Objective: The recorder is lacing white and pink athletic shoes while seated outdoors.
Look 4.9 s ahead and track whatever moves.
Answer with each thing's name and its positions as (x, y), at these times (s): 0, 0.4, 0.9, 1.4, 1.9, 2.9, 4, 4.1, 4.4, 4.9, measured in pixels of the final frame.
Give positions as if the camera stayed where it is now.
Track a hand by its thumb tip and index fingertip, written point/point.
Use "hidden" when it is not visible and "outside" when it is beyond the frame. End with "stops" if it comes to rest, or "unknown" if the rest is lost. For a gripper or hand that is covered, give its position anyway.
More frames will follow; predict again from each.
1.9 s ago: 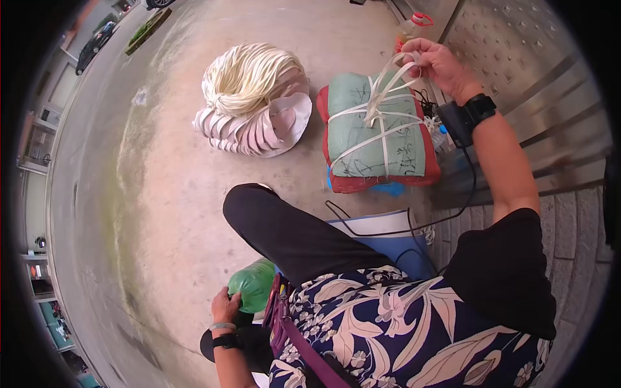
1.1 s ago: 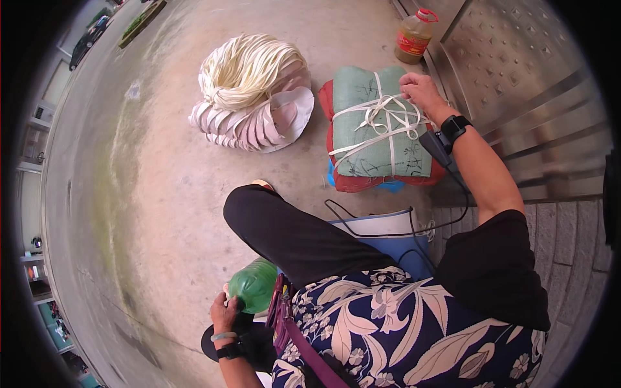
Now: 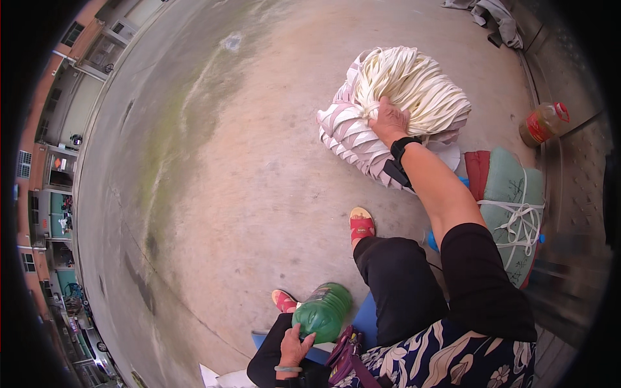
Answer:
bundle of cream shoelaces: (408, 89) (443, 52) (557, 96) (538, 159) (507, 215) (509, 208) stops
tied bundle of white and pink shoe uppers: (364, 141) (364, 141) (364, 141) (364, 141) (364, 141) (388, 118) (295, 234) (293, 242) (298, 253) (307, 248)
left hand: (314, 335)/(299, 325) (313, 332)/(298, 321) (309, 329)/(293, 321) (305, 326)/(292, 320) (306, 331)/(292, 321) (302, 334)/(295, 330) (265, 343)/(257, 336) (263, 341)/(256, 333) (269, 312)/(267, 307) (276, 277)/(272, 267)
right hand: (370, 122)/(383, 106) (456, 35)/(456, 31) unknown

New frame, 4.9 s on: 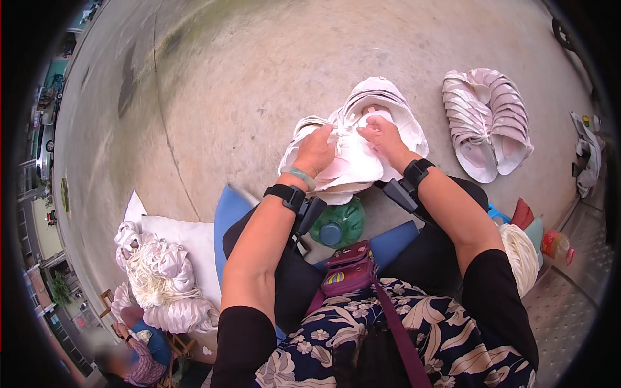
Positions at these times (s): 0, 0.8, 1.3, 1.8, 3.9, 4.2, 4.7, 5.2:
tied bundle of white and pink shoe uppers: (353, 141) (359, 145) (355, 153) (356, 153) (375, 142) (371, 154) (369, 152) (364, 154)
left hand: (333, 143)/(333, 131) (334, 143)/(332, 132) (331, 145)/(328, 139) (341, 135)/(338, 130) (346, 150)/(340, 154) (346, 146)/(345, 147) (344, 133)/(342, 139) (337, 139)/(342, 150)
right hand: (361, 130)/(363, 126) (349, 157)/(346, 152) (318, 178)/(317, 168) (346, 150)/(348, 157) (427, 207)/(424, 208) (415, 86)/(399, 92) (399, 60)/(385, 68) (361, 142)/(353, 135)

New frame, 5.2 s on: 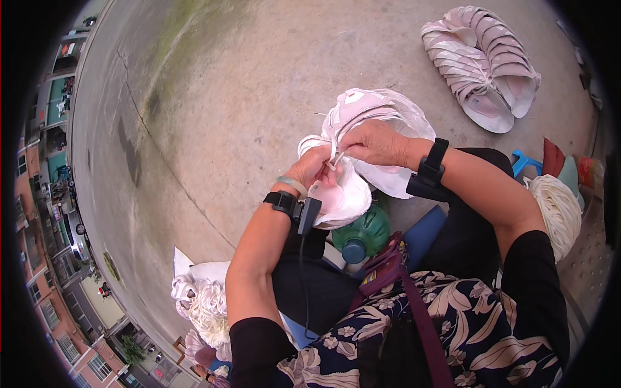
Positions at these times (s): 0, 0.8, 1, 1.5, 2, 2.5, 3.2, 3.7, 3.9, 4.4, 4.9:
tied bundle of white and pink shoe uppers: (363, 157) (360, 157) (361, 157) (367, 160) (367, 157) (367, 156) (369, 156) (374, 156) (375, 156) (376, 155) (368, 157)
left hand: (332, 150)/(341, 159) (328, 146)/(331, 155) (329, 145)/(332, 153) (345, 162)/(350, 164) (336, 156)/(339, 155) (338, 143)/(342, 149) (337, 137)/(339, 141) (341, 135)/(341, 145) (345, 135)/(344, 145) (355, 139)/(355, 142) (325, 137)/(327, 148)
right hand: (353, 149)/(344, 143) (347, 165)/(344, 158) (343, 166)/(339, 161) (352, 166)/(343, 164) (346, 174)/(335, 168) (344, 139)/(335, 136) (344, 132)/(332, 118) (357, 116)/(341, 102) (355, 106)/(338, 89) (347, 128)/(327, 108) (347, 120)/(333, 102)

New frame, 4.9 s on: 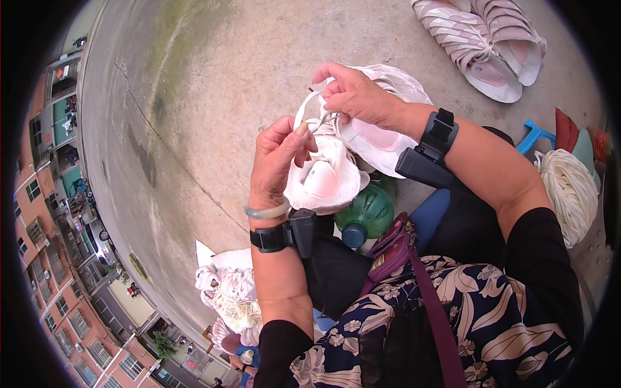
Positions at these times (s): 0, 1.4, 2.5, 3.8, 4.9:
tied bundle of white and pink shoe uppers: (353, 141) (352, 138) (348, 143) (337, 131) (339, 136)
left hand: (304, 126)/(309, 137) (303, 109)/(313, 113) (288, 123)/(301, 126) (274, 107)/(283, 104) (311, 119)/(316, 121)
right hand: (327, 105)/(314, 88) (340, 106)/(331, 101) (308, 113)/(310, 117) (313, 112)/(308, 105) (329, 112)/(330, 109)

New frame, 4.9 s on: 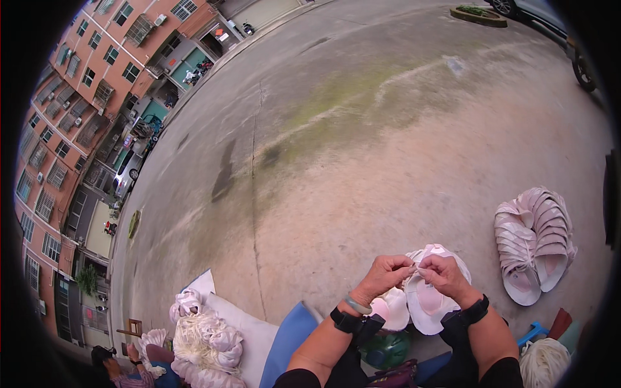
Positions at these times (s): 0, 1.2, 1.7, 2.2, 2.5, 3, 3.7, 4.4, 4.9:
left hand: (412, 271)/(413, 273) (415, 270)/(418, 263) (411, 275)/(416, 272) (412, 267)/(416, 261) (413, 269)/(418, 263) (416, 271)/(420, 268) (409, 265)/(409, 265) (402, 285)/(395, 287) (399, 283)/(396, 283)
right hand: (422, 272)/(422, 271) (416, 275)/(414, 272) (416, 279)/(419, 281) (421, 269)/(414, 267) (420, 267)/(416, 268) (425, 263)/(420, 262) (427, 262)/(426, 258) (429, 264)/(426, 264) (433, 261)/(428, 260)

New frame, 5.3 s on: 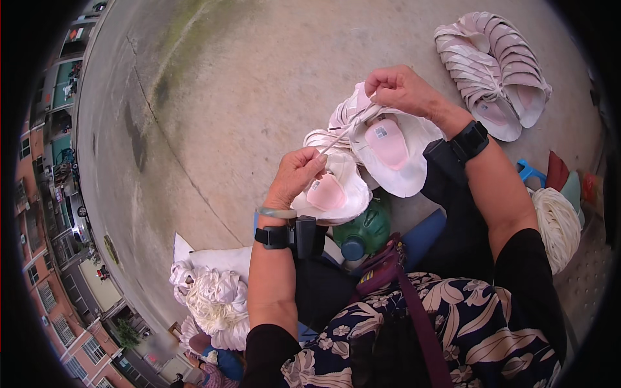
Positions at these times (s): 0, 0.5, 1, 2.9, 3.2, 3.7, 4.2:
tied bundle of white and pink shoe uppers: (364, 155) (341, 147) (267, 210) (281, 255) (285, 250) (291, 241) (282, 246)
left hand: (327, 160)/(325, 168) (278, 166)/(281, 183) (206, 231)/(205, 246) (258, 253)/(257, 242) (278, 265)/(273, 241) (286, 243)/(280, 237) (264, 251)/(264, 247)
right hand: (376, 98)/(373, 98) (352, 107)/(346, 101) (278, 154)/(275, 147) (295, 262)/(320, 258) (304, 242)/(331, 239) (287, 254)/(302, 223) (281, 260)/(281, 249)

